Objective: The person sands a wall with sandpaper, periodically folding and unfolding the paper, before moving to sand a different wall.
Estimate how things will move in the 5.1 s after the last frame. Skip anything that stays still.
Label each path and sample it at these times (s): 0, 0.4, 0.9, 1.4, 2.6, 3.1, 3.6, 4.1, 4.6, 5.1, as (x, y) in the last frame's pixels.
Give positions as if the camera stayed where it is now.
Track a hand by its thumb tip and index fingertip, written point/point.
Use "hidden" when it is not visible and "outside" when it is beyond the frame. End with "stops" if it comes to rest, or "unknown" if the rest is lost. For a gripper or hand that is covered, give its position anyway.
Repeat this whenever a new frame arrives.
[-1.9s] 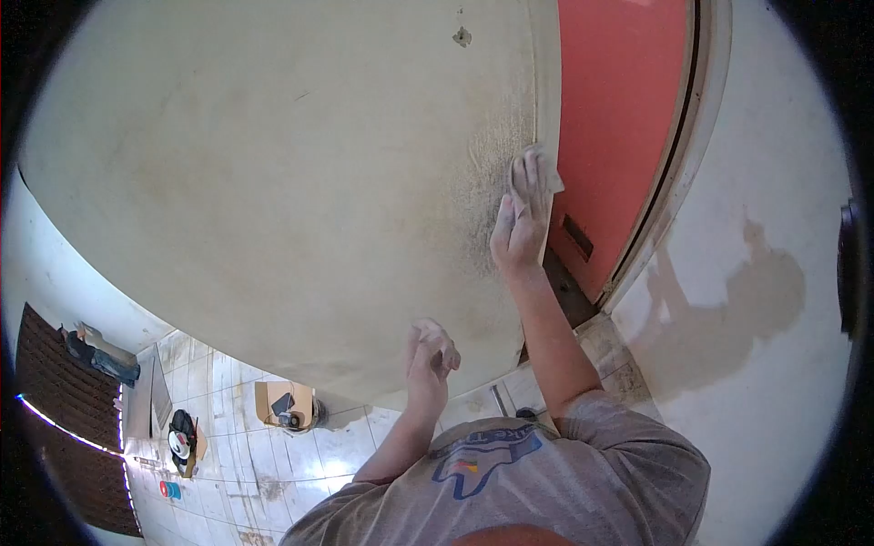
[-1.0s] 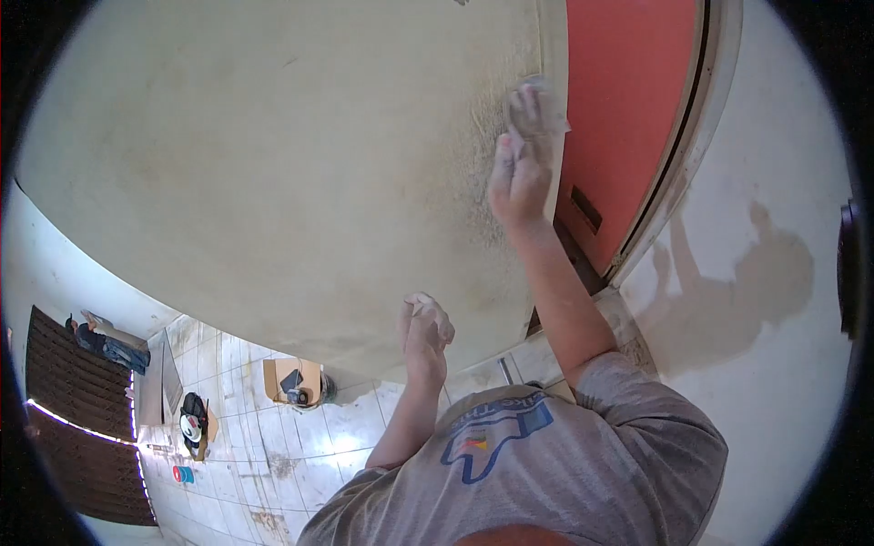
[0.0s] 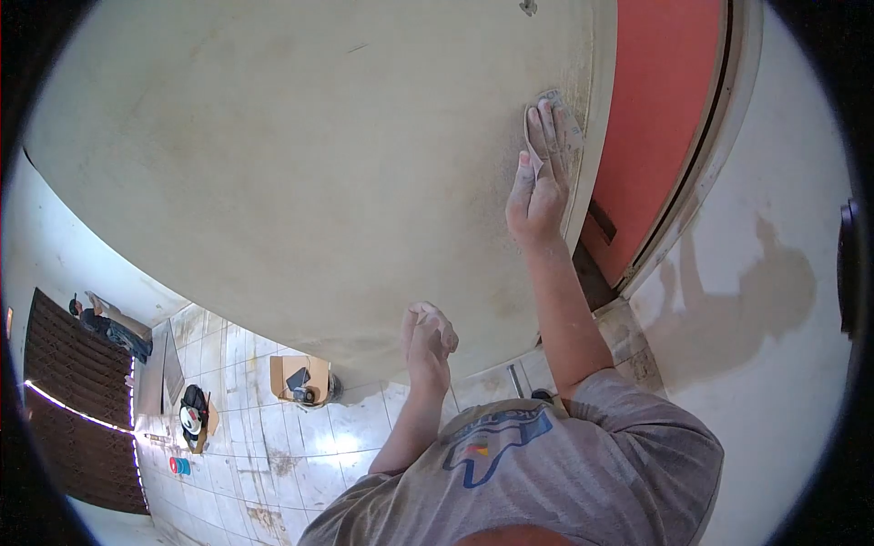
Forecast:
folded sheet of sandpaper: (552, 126) (559, 168) (531, 171) (532, 149) (504, 158) (515, 155) (517, 175) (515, 190) (521, 165) (554, 98)
left hand: (432, 317)/(432, 313) (445, 322)/(445, 320) (475, 330)/(476, 327) (457, 326)/(459, 326) (424, 288)/(448, 315) (465, 313)/(454, 310) (472, 298)/(477, 309) (470, 313)/(483, 321) (479, 319)/(489, 329) (468, 323)/(482, 339)
right hand: (528, 151)/(530, 110) (538, 190)/(542, 150) (510, 200)/(506, 163) (498, 177)/(497, 137) (483, 183)/(496, 136) (494, 178)/(499, 132) (498, 200)/(496, 165) (498, 210)/(498, 174) (503, 194)/(506, 150) (523, 135)/(533, 78)

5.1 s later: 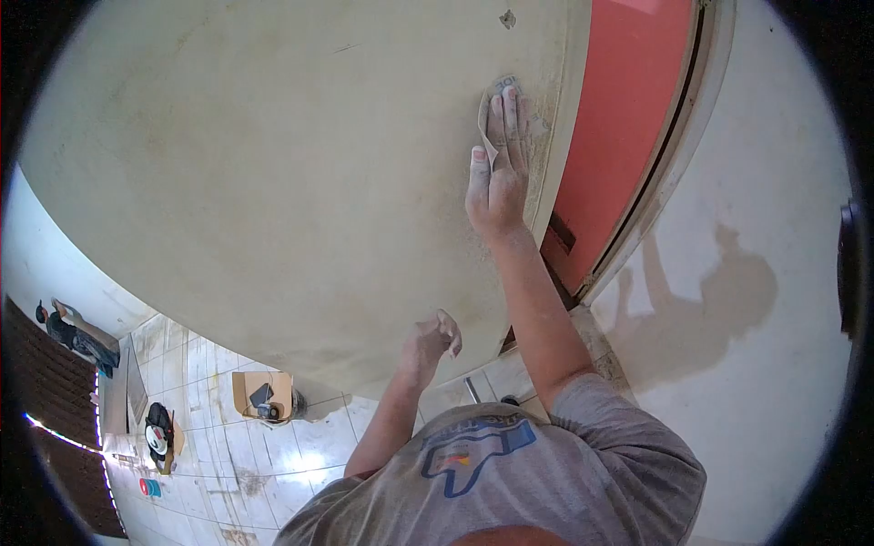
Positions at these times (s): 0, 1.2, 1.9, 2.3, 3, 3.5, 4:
folded sheet of sandpaper: (508, 116) (485, 132) (522, 107) (488, 193) (505, 172) (488, 193) (480, 184)
left hand: (433, 318)/(446, 333) (404, 304)/(422, 324) (418, 308)/(432, 325) (418, 307)/(441, 329) (420, 312)/(430, 329) (425, 318)/(432, 335) (399, 313)/(425, 330)
right hand: (481, 147)/(491, 100) (464, 168)/(459, 124) (494, 143)/(499, 93) (466, 217)/(464, 181) (489, 192)/(485, 156) (469, 213)/(468, 180) (462, 206)/(463, 167)

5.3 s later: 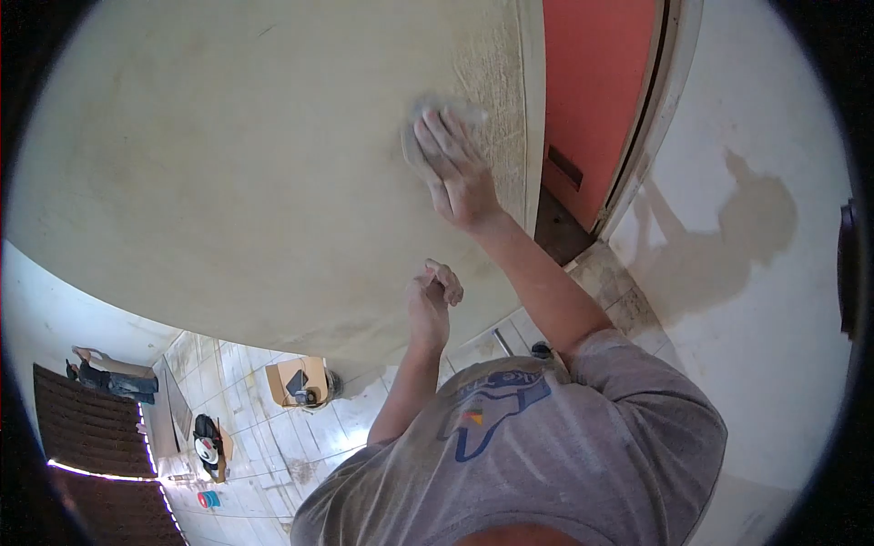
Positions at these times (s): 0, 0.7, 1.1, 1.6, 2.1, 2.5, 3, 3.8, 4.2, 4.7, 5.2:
folded sheet of sandpaper: (441, 132) (430, 128) (433, 132) (442, 189) (417, 142) (398, 55) (566, 291) (623, 307) (538, 161) (510, 162) (515, 123)
left hand: (428, 269)/(441, 283) (414, 262)/(435, 278) (402, 261)/(427, 275) (384, 262)/(414, 273) (355, 277)/(390, 282) (342, 278)/(381, 282) (419, 299)/(431, 312) (620, 307)/(615, 296) (544, 182)/(535, 132) (520, 172)/(498, 146) (530, 144)/(509, 110)
right hand: (428, 168)/(414, 127) (420, 165)/(397, 125) (416, 161)/(402, 124) (427, 210)/(419, 183) (405, 178)/(385, 150) (385, 98)/(369, 70) (560, 308)/(564, 293) (632, 298)/(631, 306) (642, 198)/(645, 214) (611, 195)/(617, 212) (590, 167)/(596, 185)

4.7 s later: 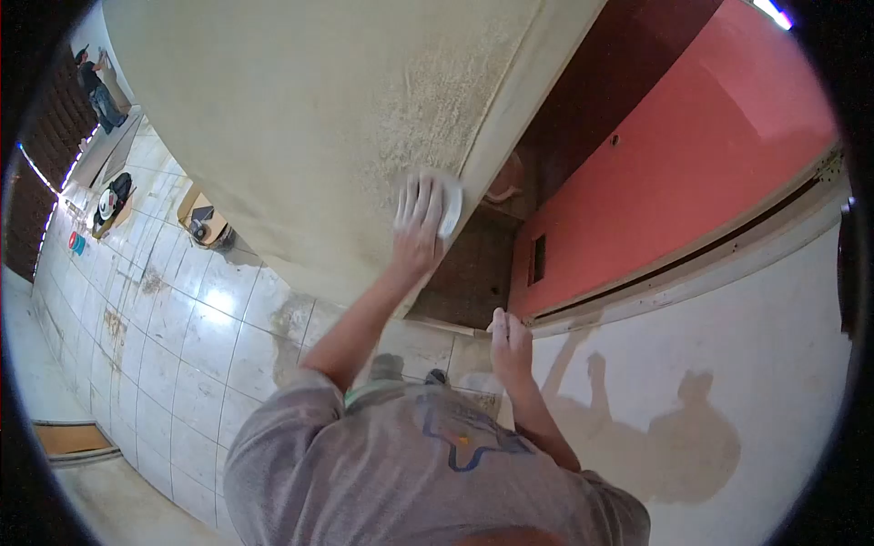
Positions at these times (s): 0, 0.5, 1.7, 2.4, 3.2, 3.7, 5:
folded sheet of sandpaper: (437, 202) (459, 173) (414, 146) (339, 235) (387, 195) (453, 26) (397, 232)
left hand: (439, 218)/(438, 180) (457, 202)/(462, 157) (436, 176)/(413, 129) (347, 252)/(342, 222) (391, 219)/(396, 182) (456, 96)/(487, 29) (397, 257)/(407, 227)
right hand: (501, 314)/(495, 331) (506, 275)/(499, 293) (516, 287)/(509, 301) (431, 329)/(432, 340) (442, 336)/(441, 343) (463, 329)/(463, 337) (466, 346)/(465, 359)

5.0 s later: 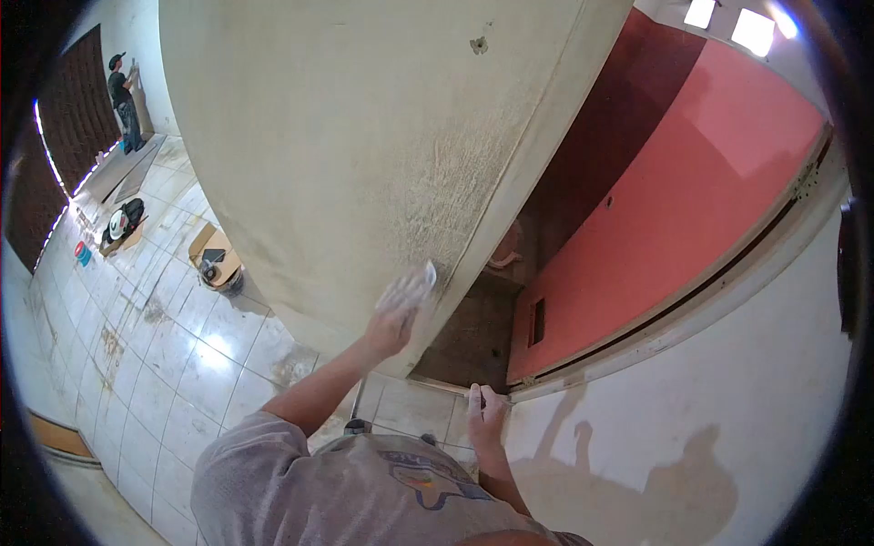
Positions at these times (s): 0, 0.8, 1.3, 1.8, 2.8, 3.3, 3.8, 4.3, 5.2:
folded sheet of sandpaper: (417, 283) (400, 368) (404, 432) (367, 408) (304, 300) (464, 179) (392, 308) (417, 310) (454, 311)
left hand: (415, 305)/(426, 278) (398, 365)/(401, 361) (387, 447)/(393, 434) (355, 410)/(361, 397) (304, 292)/(323, 309) (331, 277)/(350, 299) (381, 299)/(388, 289) (409, 291)/(422, 281) (337, 304)/(349, 296)
right hand: (475, 388)/(473, 401) (442, 413)/(458, 399) (420, 439)/(417, 428) (364, 417)/(377, 407) (278, 312)/(319, 275) (437, 187)/(478, 173) (379, 320)/(409, 285) (412, 328)/(428, 298) (432, 303)/(459, 296)

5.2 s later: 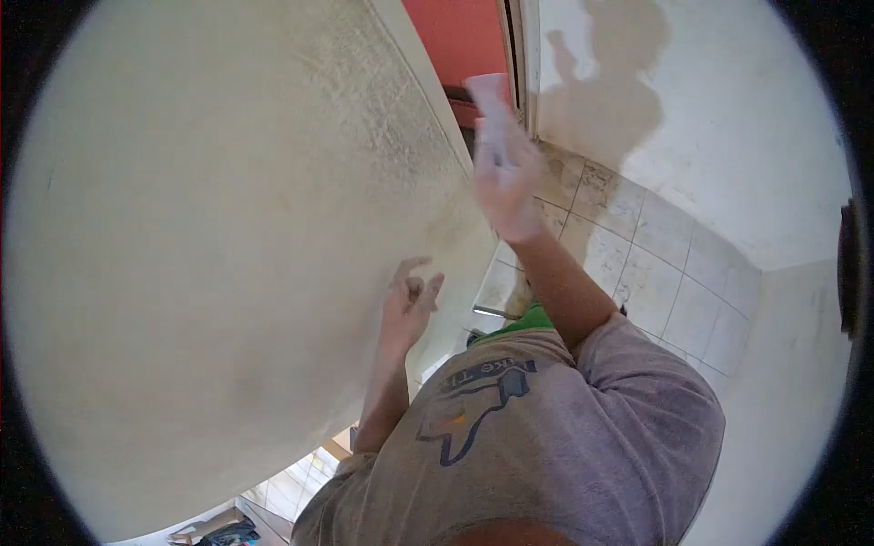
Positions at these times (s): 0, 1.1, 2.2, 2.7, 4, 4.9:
folded sheet of sandpaper: (492, 112) (386, 71) (399, 58) outside (384, 130) (332, 88)
left hand: (441, 279)/(430, 264) (408, 244)/(413, 224) (470, 258)/(482, 262) (473, 269)/(488, 275) (393, 277)/(418, 281) (354, 314)/(394, 306)
right hand: (474, 138)/(474, 102) (383, 123)/(363, 76) (409, 102)/(385, 63) unknown

